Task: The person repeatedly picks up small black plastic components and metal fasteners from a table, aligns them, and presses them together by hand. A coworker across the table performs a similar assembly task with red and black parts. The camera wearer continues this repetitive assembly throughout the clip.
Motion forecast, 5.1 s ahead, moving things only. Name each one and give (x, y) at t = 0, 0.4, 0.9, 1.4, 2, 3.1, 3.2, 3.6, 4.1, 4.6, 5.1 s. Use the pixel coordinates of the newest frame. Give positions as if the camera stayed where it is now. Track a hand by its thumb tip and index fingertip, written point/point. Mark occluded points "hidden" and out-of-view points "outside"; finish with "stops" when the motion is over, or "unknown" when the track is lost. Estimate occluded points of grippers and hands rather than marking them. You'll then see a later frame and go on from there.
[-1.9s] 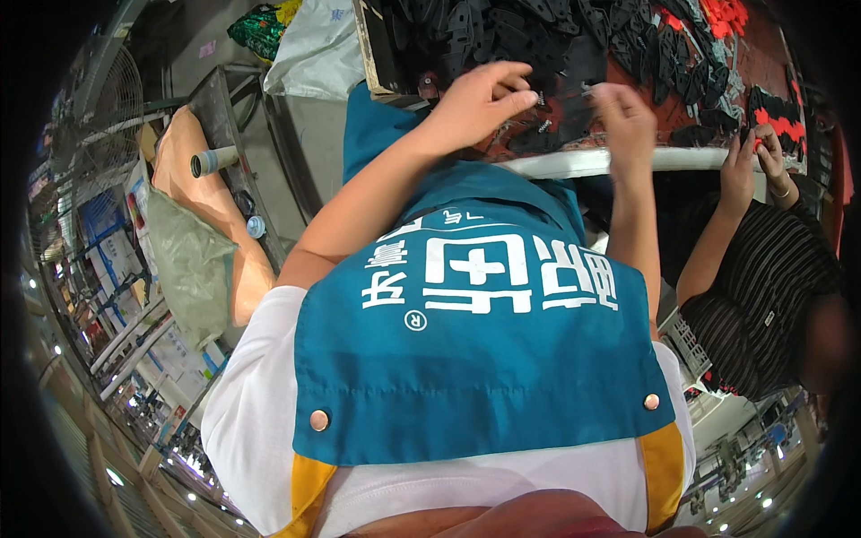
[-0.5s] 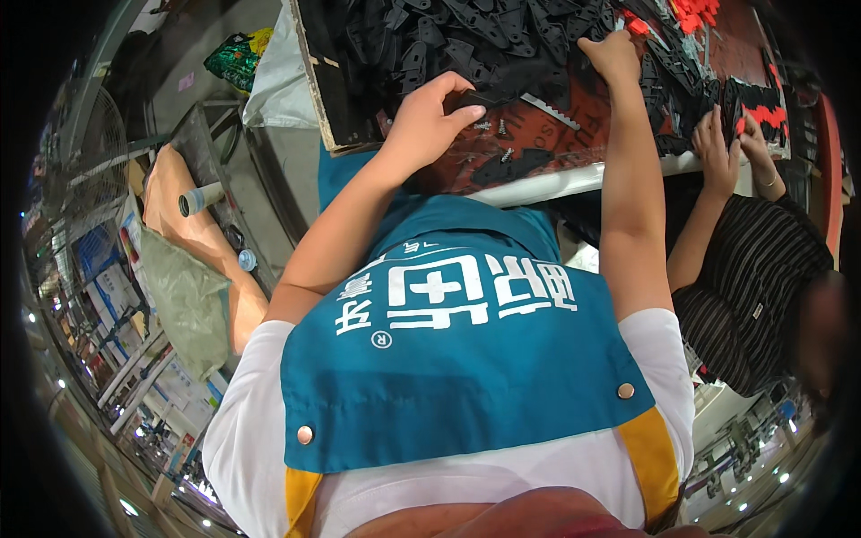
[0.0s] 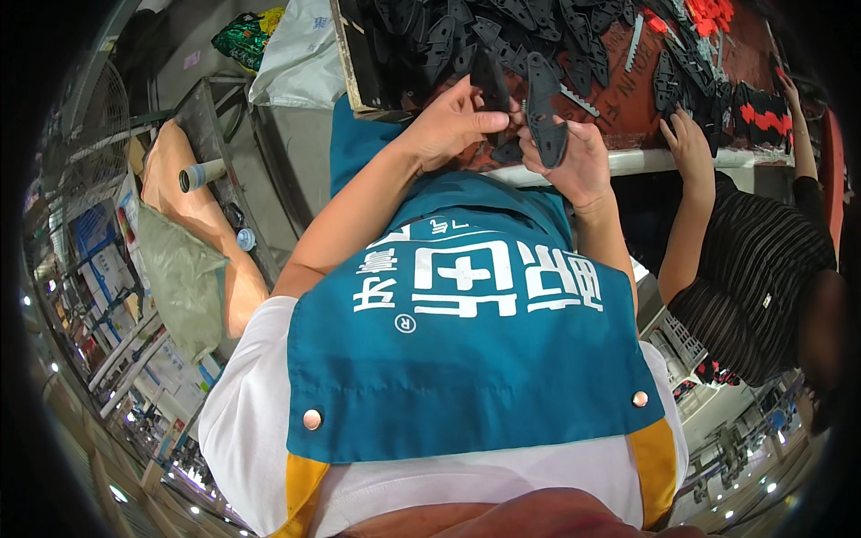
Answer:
black plastic plate: (543, 110) (513, 107) (471, 103) (474, 103) (492, 114) (491, 119) (491, 119) (492, 122) (498, 122) hidden hidden
black plastic plate: (492, 91) (462, 103) (447, 108) (451, 107) (460, 105) (458, 102) (458, 102) (460, 102) (466, 109) (481, 111) (479, 111)
small metal spring: hidden hidden (528, 106) (531, 110) (506, 116) (500, 117) (496, 116) (502, 122) (502, 122) hidden hidden
left hand: (505, 120)/(505, 91) (478, 85)/(491, 97) (477, 111)/(474, 103) (478, 113)/(467, 91) (486, 124)/(490, 115) (489, 120)/(489, 118) (487, 120)/(489, 118) (489, 129)/(491, 119) (496, 132)/(484, 117) (488, 117)/(489, 92) (474, 106)/(483, 101)
right hand: (577, 120)/(527, 115) (531, 122)/(501, 114) (530, 108)/(537, 105) (528, 112)/(537, 103) (519, 115)/(516, 114) (510, 122)/(507, 107) (499, 124)/(500, 113) (513, 122)/(509, 121) (508, 121)/(509, 131) (624, 104)/(615, 87) (518, 107)/(514, 98)

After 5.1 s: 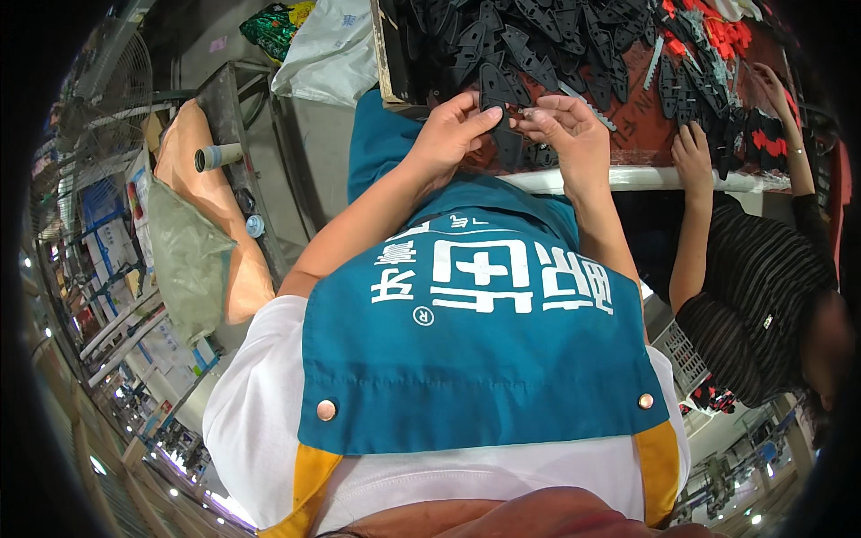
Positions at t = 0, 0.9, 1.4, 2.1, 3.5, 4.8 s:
black plastic plate: (500, 114) (622, 100) hidden hidden hidden hidden
black plastic plate: hidden hidden hidden (533, 89) (520, 120) (635, 91)
left hand: (497, 109)/(505, 106) (499, 84)/(498, 49) (473, 57)/(477, 19) (531, 121)/(534, 107) (520, 114)/(534, 86) (511, 65)/(494, 32)
right hand: (538, 113)/(535, 104) (632, 111)/(636, 110) (540, 113)/(544, 102) (546, 117)/(540, 126) (542, 117)/(539, 115) (642, 103)/(630, 104)

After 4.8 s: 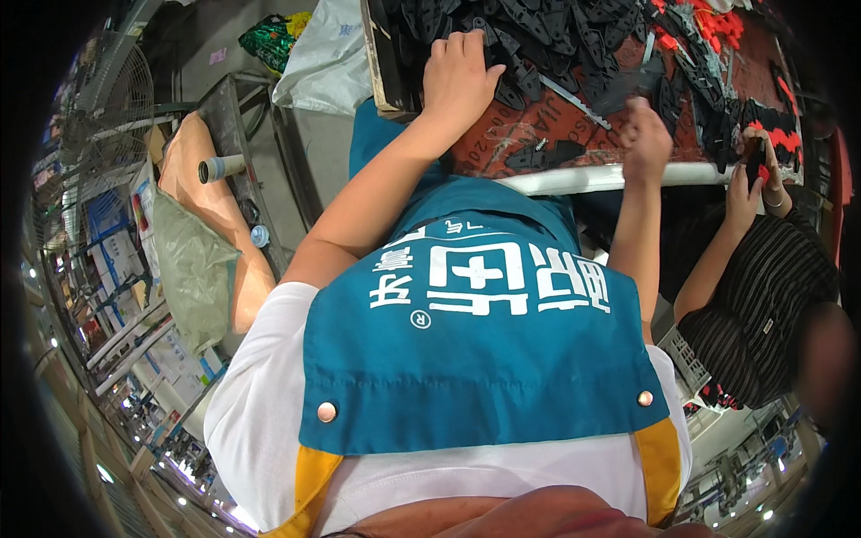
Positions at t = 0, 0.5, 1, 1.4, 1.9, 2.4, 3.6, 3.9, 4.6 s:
black plastic plate: hidden (485, 93) (522, 108) (527, 115) (644, 82) hidden hidden hidden hidden
black plastic plate: hidden hidden hidden hidden (507, 80) (531, 87) (676, 91) hidden hidden
left hand: (501, 70)/(484, 38) (495, 55)/(482, 42) (523, 100)/(531, 100) (530, 116)/(528, 112) (513, 70)/(497, 39) (530, 83)/(515, 68) (524, 109)/(515, 93) (528, 126)/(526, 112) (495, 86)/(499, 89)
right hand: (634, 101)/(623, 102) (620, 115)/(614, 106) (551, 110)/(547, 101) (543, 124)/(540, 117) (657, 88)/(647, 92) (590, 120)/(596, 118) (683, 103)/(670, 105) (582, 89)/(609, 72) (550, 139)/(545, 129)

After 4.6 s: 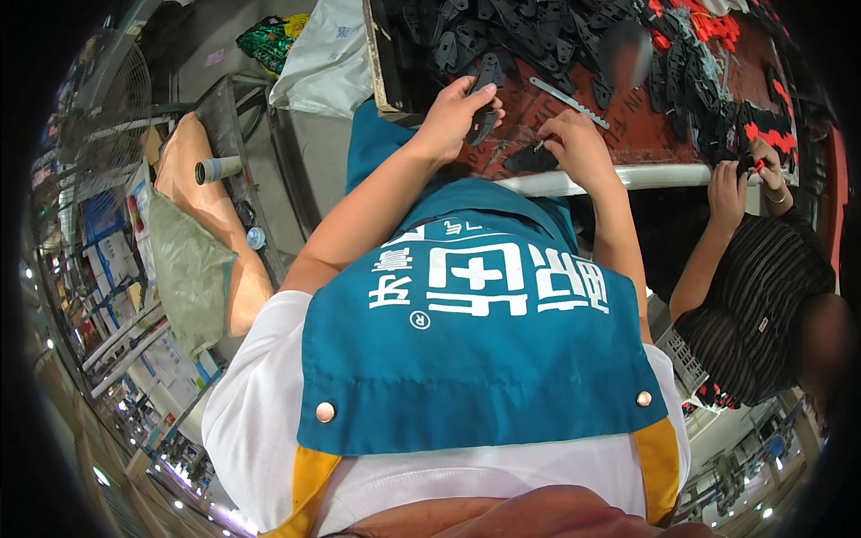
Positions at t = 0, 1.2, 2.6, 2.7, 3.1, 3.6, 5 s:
black plastic plate: (483, 98) (495, 127) (496, 134) (496, 136) (507, 119) (489, 118) (518, 121)
small metal spring: (540, 144) (526, 112) (525, 116) (527, 116) (529, 130) hidden hidden
left hand: (495, 88)/(498, 91) (517, 110)/(512, 108) (520, 115)/(514, 112) (522, 118)/(515, 113) (524, 131)/(517, 127) (508, 120)/(503, 115) (518, 127)/(519, 92)
right hand: (548, 142)/(543, 131) (529, 121)/(532, 123) (536, 115)/(531, 117) (535, 115)/(530, 121) (539, 126)/(541, 133) (542, 110)/(546, 106) (534, 119)/(530, 126)

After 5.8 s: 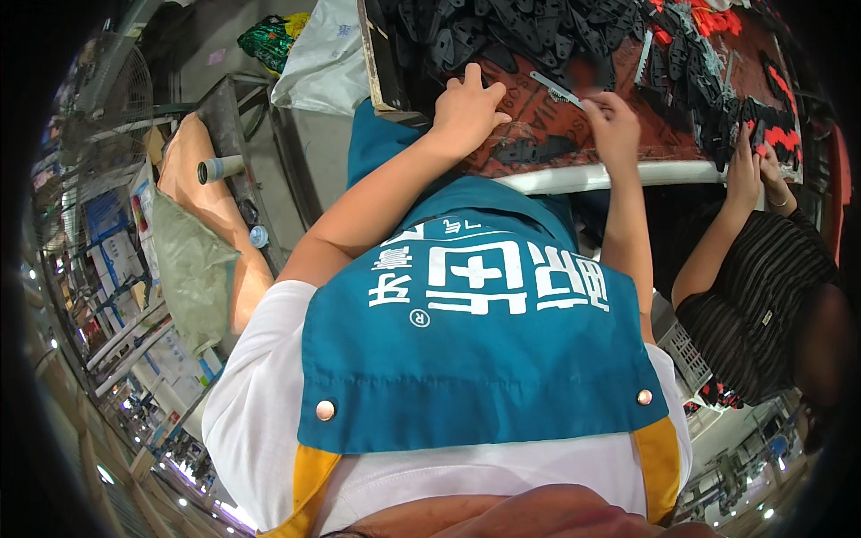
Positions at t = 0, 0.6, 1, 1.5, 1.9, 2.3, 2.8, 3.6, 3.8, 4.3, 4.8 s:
black plastic plate: (487, 81) (511, 83) (514, 104) (551, 112) hidden hidden hidden hidden hidden hidden hidden
black plastic plate: hidden hidden hidden hidden hidden (514, 39) (535, 76) (540, 99) (597, 88) hidden hidden
black plastic plate: hidden hidden hidden hidden hidden hidden hidden hidden hidden (547, 28) (517, 75)
left hand: (502, 116)/(492, 94) (493, 101)/(503, 89) (527, 133)/(530, 118) (536, 152)/(538, 130) (530, 150)/(534, 135) (516, 71)/(522, 49) (535, 79)/(527, 65) (543, 97)/(530, 83) (539, 73)/(528, 50) (541, 47)/(525, 20) (513, 83)/(513, 79)
right hand: (590, 102)/(593, 91) (572, 100)/(576, 96) (543, 114)/(542, 108) (577, 115)/(570, 126) (599, 99)/(603, 95) (565, 110)/(575, 111) (580, 104)/(578, 94) (556, 102)/(549, 104) (617, 94)/(608, 94) (595, 107)/(595, 100) (557, 96)/(556, 92)

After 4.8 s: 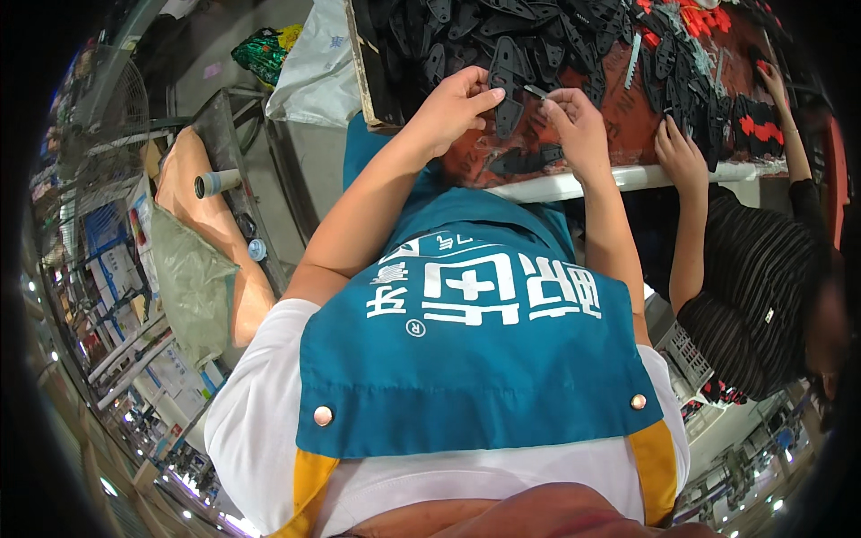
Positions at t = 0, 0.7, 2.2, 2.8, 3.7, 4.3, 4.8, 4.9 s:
black plastic plate: (507, 85) (525, 110) hidden hidden hidden hidden hidden hidden
black plastic plate: (525, 160) (525, 160) (490, 85) (483, 84) (490, 97) (481, 114) (487, 119) (490, 118)
small metal spring: hidden hidden (523, 116) (514, 111) (518, 115) (540, 130) (510, 119) (505, 124)
left hand: (503, 92)/(503, 89) (523, 123)/(524, 117) (516, 116)/(509, 106) (507, 108)/(505, 105) (514, 112)/(501, 115) (500, 100)/(504, 116) (479, 87)/(501, 109) (479, 85)/(501, 108)
right hand: (547, 104)/(547, 100) (541, 114)/(536, 118) (536, 106)/(522, 125) (531, 117)/(525, 118) (523, 121)/(524, 125) (534, 136)/(533, 120) (520, 117)/(516, 116) (519, 120)/(514, 118)

